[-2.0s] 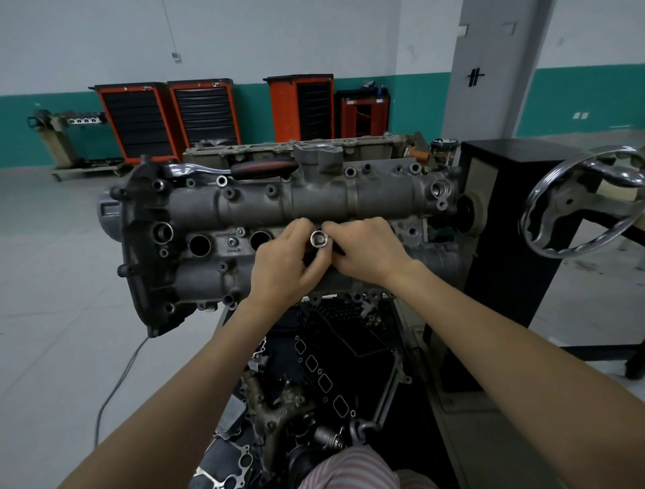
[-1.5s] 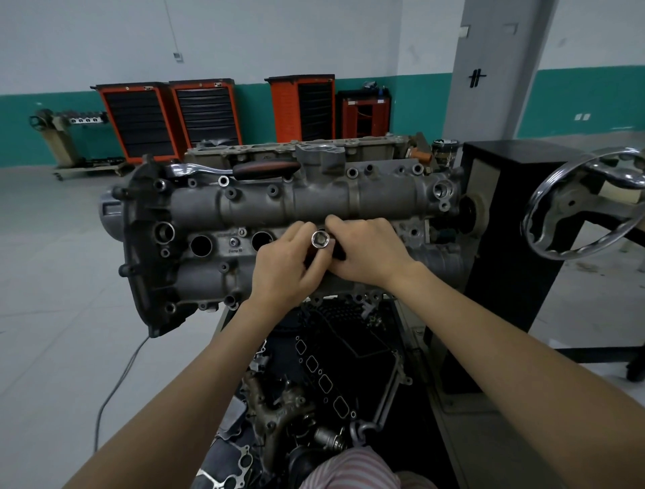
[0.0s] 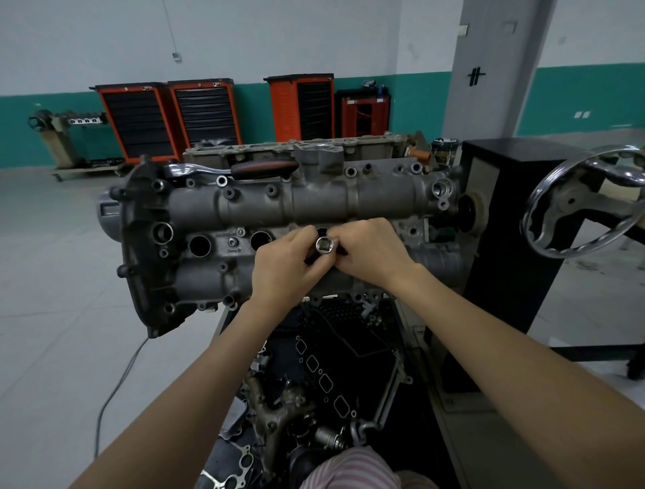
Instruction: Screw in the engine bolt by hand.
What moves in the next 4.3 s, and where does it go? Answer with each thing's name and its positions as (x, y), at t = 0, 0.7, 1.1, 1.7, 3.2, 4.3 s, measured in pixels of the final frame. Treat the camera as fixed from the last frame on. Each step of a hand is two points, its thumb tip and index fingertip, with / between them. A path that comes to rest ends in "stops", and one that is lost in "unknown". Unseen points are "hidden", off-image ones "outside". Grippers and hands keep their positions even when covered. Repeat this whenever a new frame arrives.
left hand: (329, 240)/(308, 255) (326, 237)/(308, 254) (330, 240)/(307, 252) (330, 238)/(308, 251) (330, 229)/(307, 240) (332, 230)/(306, 243)
right hand: (333, 246)/(340, 250) (327, 242)/(338, 245) (331, 246)/(339, 248) (325, 242)/(332, 244) (325, 240)/(329, 224) (333, 241)/(338, 236)

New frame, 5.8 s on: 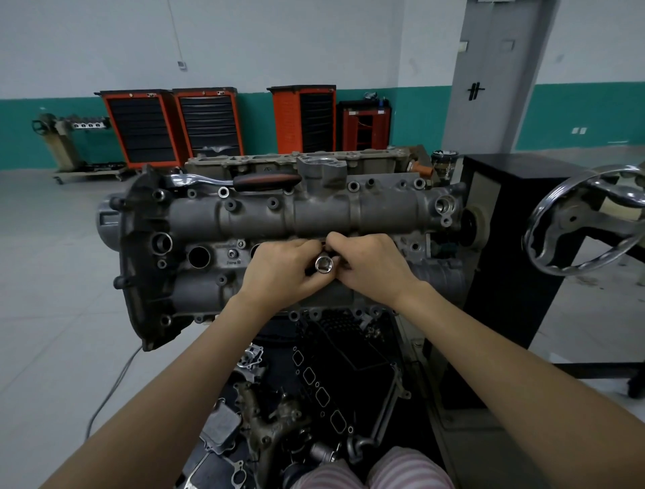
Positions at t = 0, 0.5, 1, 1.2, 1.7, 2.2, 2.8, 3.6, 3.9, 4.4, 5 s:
right hand: (335, 258)/(338, 250) (334, 257)/(338, 250) (333, 259)/(340, 251) (328, 260)/(329, 239) (328, 259)/(329, 241) (328, 260)/(330, 242) (330, 262)/(332, 249) (328, 263)/(329, 244) (331, 258)/(337, 248) stops

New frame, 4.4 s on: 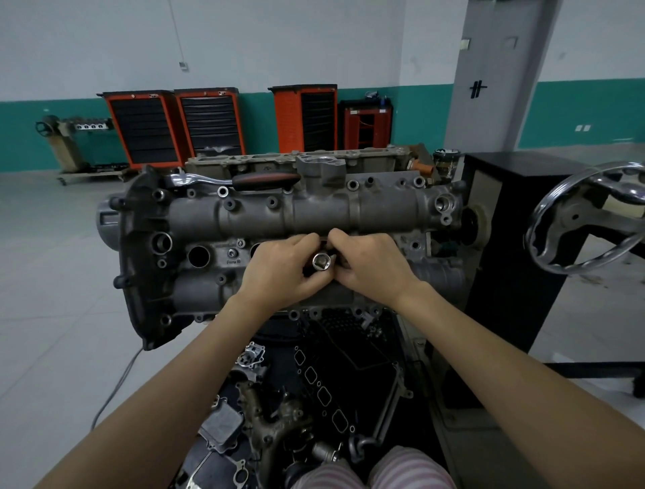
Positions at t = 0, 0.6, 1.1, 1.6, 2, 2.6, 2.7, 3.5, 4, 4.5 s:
right hand: (332, 257)/(338, 247) (332, 255)/(337, 247) (334, 258)/(337, 249) (330, 260)/(333, 251) (325, 263)/(321, 236) (324, 261)/(328, 240) (325, 260)/(328, 240) (325, 257)/(326, 240) (332, 257)/(337, 249) (328, 256)/(324, 242)

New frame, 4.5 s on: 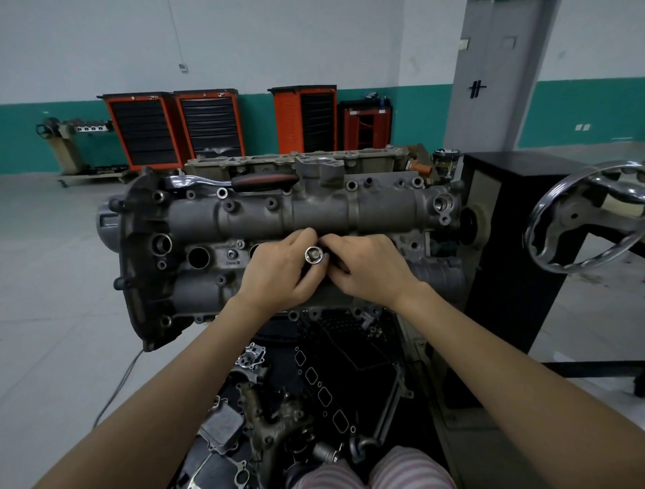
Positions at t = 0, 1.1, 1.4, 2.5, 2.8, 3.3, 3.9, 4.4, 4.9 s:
chrome socket extension bar: (313, 255) (319, 259) (314, 253) (314, 258) (313, 254) (317, 257) (325, 263) (315, 254) (317, 253)
right hand: (327, 256)/(323, 242) (323, 260)/(331, 244) (328, 257)/(327, 242) (322, 257)/(327, 241) (326, 258)/(321, 241) (322, 259)/(325, 239) (323, 257)/(339, 248) (323, 261)/(323, 241) (326, 255)/(329, 241)

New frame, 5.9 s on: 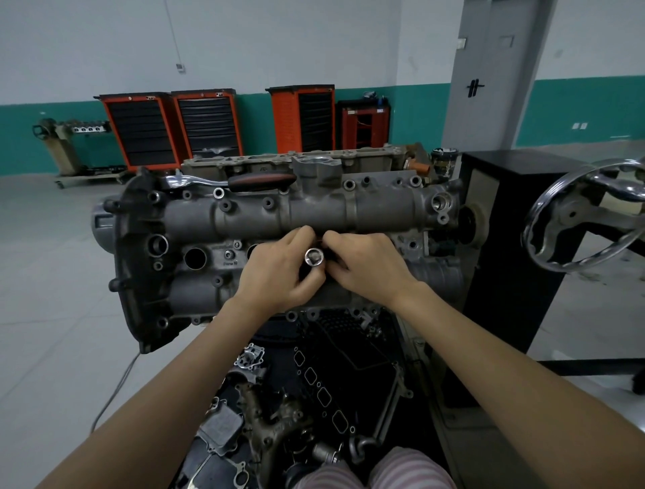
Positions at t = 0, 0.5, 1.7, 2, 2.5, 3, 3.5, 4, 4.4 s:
right hand: (329, 259)/(332, 250) (322, 260)/(319, 243) (332, 255)/(332, 247) (320, 256)/(327, 241) (328, 254)/(335, 246) (328, 256)/(335, 248) (329, 258)/(333, 249) (329, 256)/(332, 248) (325, 256)/(323, 245)

